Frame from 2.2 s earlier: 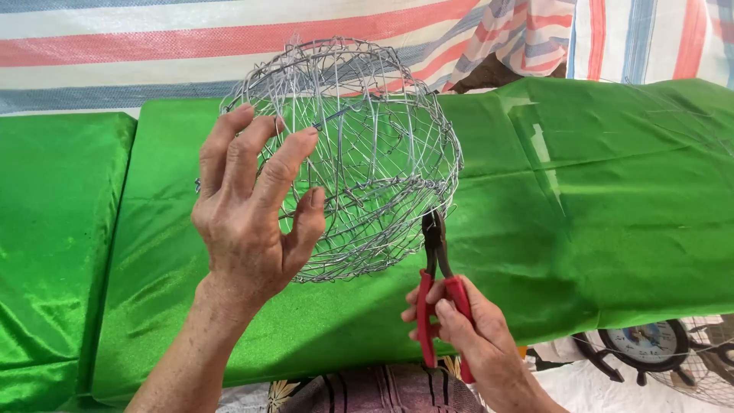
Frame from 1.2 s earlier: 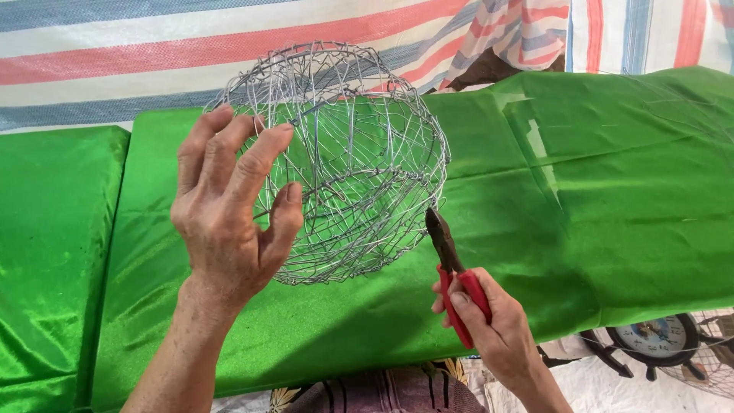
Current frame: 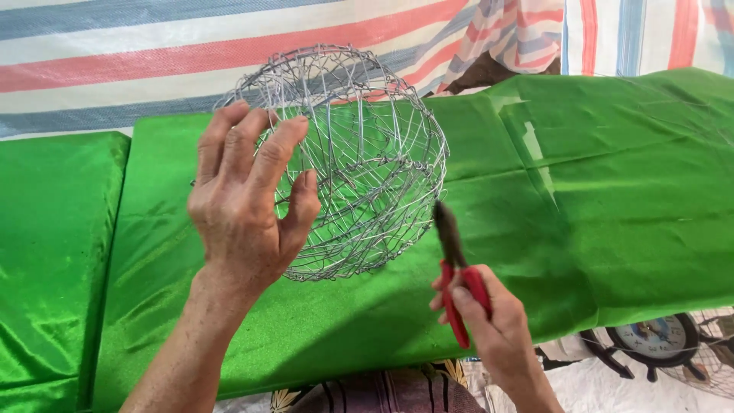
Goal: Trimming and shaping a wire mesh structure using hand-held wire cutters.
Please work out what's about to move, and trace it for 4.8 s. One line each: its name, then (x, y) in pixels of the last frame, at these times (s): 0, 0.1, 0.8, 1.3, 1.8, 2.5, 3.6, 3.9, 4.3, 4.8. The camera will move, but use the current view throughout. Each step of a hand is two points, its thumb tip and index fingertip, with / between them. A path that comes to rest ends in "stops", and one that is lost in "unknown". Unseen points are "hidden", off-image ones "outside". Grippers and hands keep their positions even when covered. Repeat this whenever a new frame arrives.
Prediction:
wire mesh basket: (328, 163) (329, 163) (324, 161) (320, 164) (317, 167) (311, 162) (319, 152) stops
red-handled wire cutters: (459, 273) (472, 271) (418, 294) (379, 305) (377, 298) (365, 327) (412, 279) (417, 267) (413, 257) (397, 245)
left hand: (307, 165)/(301, 124) (305, 164)/(299, 122) (303, 143)/(287, 99) (291, 140)/(304, 97) (303, 143)/(295, 96) (288, 132)/(277, 105) (307, 143)/(285, 88) stops
right hand: (457, 291)/(440, 278) (476, 292)/(457, 292) (434, 313)/(415, 315) (408, 318)/(377, 323) (401, 306)/(374, 311) (380, 338)/(363, 347) (423, 314)/(411, 306) (424, 297)/(429, 295) (421, 290)/(415, 256) (406, 274)/(413, 272)

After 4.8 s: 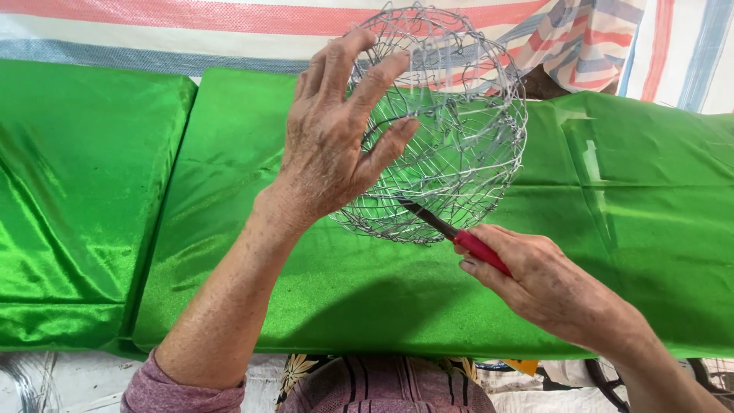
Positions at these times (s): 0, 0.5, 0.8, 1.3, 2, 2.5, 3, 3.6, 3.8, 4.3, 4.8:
wire mesh basket: (415, 125) (414, 125) (414, 125) (414, 125) (414, 126) (414, 128) (421, 125) (414, 126) (403, 130) (396, 141) (425, 117)
red-handled wire cutters: (458, 236) (447, 238) (453, 237) (452, 237) (452, 237) (493, 258) (489, 301) (552, 147) (515, 140) (526, 141) (581, 118)
left hand: (415, 117)/(403, 59) (413, 116)/(402, 57) (413, 119)/(402, 58) (413, 118)/(402, 59) (415, 120)/(402, 61) (409, 115)/(398, 61) (416, 36)/(392, 43) (379, 9)/(371, 13) (375, 9)/(370, 26) (335, 11)/(341, 37) (328, 61)/(330, 85)
right hand: (464, 266)/(469, 266) (453, 265)/(464, 261) (457, 264)/(462, 264) (460, 263)/(450, 261) (461, 264)/(463, 249) (503, 284)/(484, 278) (496, 327)/(480, 323) (551, 150)/(543, 142) (501, 141)/(500, 136) (527, 156)/(526, 144) (563, 136)/(564, 124)

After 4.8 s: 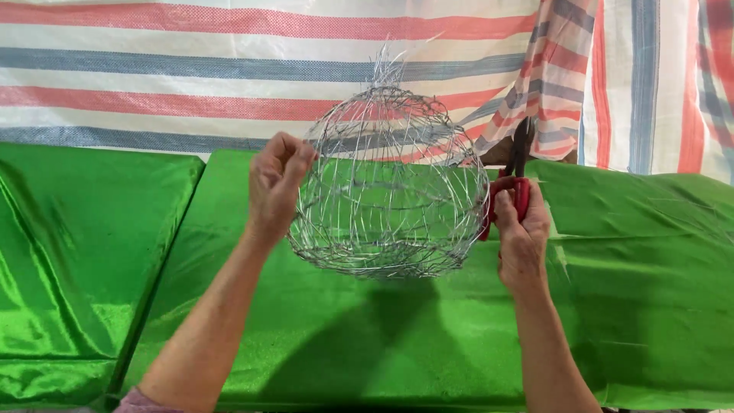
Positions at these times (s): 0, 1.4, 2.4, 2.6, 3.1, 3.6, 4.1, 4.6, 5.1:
wire mesh basket: (388, 184) (367, 194) (375, 204) (376, 204) stops
red-handled wire cutters: (514, 181) (448, 336) (436, 320) (437, 318) (442, 310) (441, 296) (440, 300) (447, 299) (458, 299)
left hand: (308, 146)/(311, 162) (390, 170)/(353, 122) (407, 182)/(375, 126) (413, 190)/(370, 127) (415, 195)/(366, 119) (413, 193)/(370, 119) (411, 193)/(366, 119) (416, 196)/(370, 124) (425, 196)/(377, 124)
right hand: (502, 196)/(503, 186) (450, 368)/(436, 354) (440, 341)/(420, 327) (441, 337)/(421, 324) (444, 330)/(425, 314) (441, 316)/(426, 302) (444, 320)/(424, 308) (443, 318)/(430, 313) (458, 320)/(440, 317)

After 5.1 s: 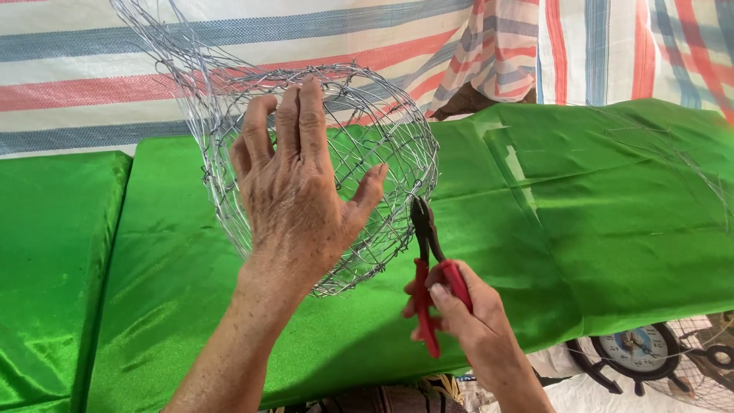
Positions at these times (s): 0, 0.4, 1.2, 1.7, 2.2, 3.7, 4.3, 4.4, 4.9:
wire mesh basket: (322, 177) (318, 177) (324, 184) (324, 193) (332, 198) (327, 185) (337, 178) (336, 177) (341, 160)
red-handled wire cutters: (434, 268) (423, 272) (448, 303) (437, 318) (464, 299) (458, 267) (461, 151) (458, 149) (490, 148)
left hand: (383, 164)/(310, 85) (375, 163)/(302, 85) (380, 183)/(315, 96) (370, 201)/(311, 114) (360, 231)/(317, 137) (344, 204)/(312, 112) (273, 176)/(230, 119) (270, 174)/(238, 119) (266, 165)/(219, 96)
right hand: (436, 290)/(418, 289) (424, 295)/(406, 286) (450, 328)/(435, 325) (439, 342)/(422, 337) (468, 335)/(448, 327) (469, 295)/(451, 289) (459, 164)/(452, 155) (452, 169)/(448, 151) (481, 166)/(478, 151)

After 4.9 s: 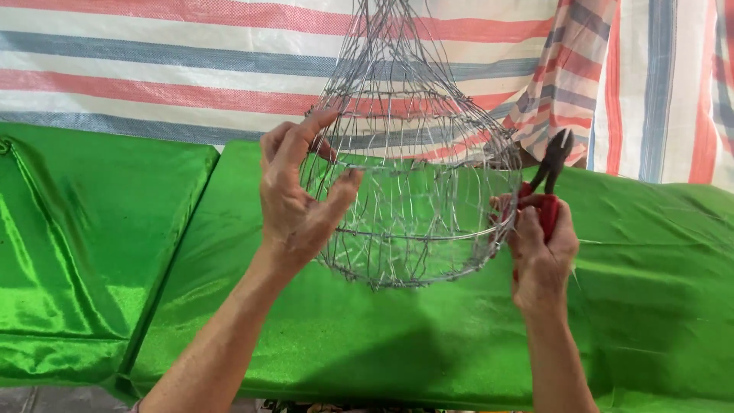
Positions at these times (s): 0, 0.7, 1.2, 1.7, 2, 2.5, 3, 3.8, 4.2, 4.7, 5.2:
wire mesh basket: (407, 181) (385, 190) (396, 202) (378, 190) (376, 186) (368, 185) (364, 184) (385, 177) (390, 177) (383, 170) (387, 170)
red-handled wire cutters: (539, 197) (478, 313) (441, 329) (415, 332) (401, 315) (399, 304) (380, 300) (454, 310) (417, 324) (423, 299) (425, 299)
left hand: (353, 172)/(331, 114) (345, 235)/(331, 193) (402, 219)/(363, 172) (358, 156)/(333, 128) (353, 146)/(335, 125) (345, 143)/(334, 120) (343, 141)/(330, 114) (375, 140)/(340, 137) (374, 135)/(350, 152) (388, 153)/(362, 158) (399, 166)/(366, 174)
right hand: (528, 211)/(527, 198) (484, 337)/(468, 335) (448, 350)/(433, 345) (427, 350)/(413, 353) (414, 328)/(401, 334) (419, 313)/(403, 320) (397, 310)/(378, 317) (460, 332)/(448, 331) (421, 346)/(405, 335) (424, 316)/(411, 303) (424, 313)/(411, 302)

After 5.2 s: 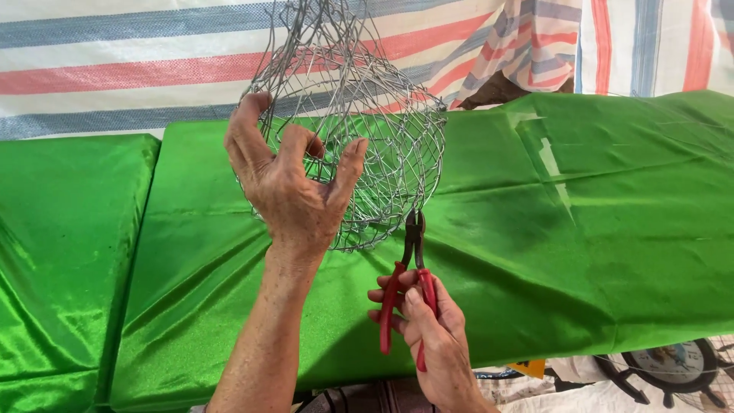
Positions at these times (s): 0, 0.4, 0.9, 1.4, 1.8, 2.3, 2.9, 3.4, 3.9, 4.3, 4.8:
red-handled wire cutters: (411, 278) (400, 266) (406, 262) (410, 260) (417, 260) (411, 281) (396, 305) (384, 313) (437, 286) (422, 284) (398, 285)
left hand: (352, 133)/(316, 149) (359, 139)/(322, 157) (358, 136)/(320, 154) (359, 133)/(321, 155) (364, 136)/(323, 158) (365, 134)/(324, 155) (359, 136)/(323, 147) (348, 142)/(323, 139) (341, 143)/(325, 146) (345, 150)/(326, 151) (351, 148)/(327, 154)
right hand: (411, 293)/(396, 282) (400, 279)/(388, 267) (396, 274)/(391, 270) (407, 268)/(398, 269) (416, 266)/(408, 273) (418, 289)/(404, 285) (404, 321)/(389, 323) (392, 330)/(382, 333) (443, 312)/(429, 314) (434, 303)/(416, 305) (403, 307)/(381, 300)

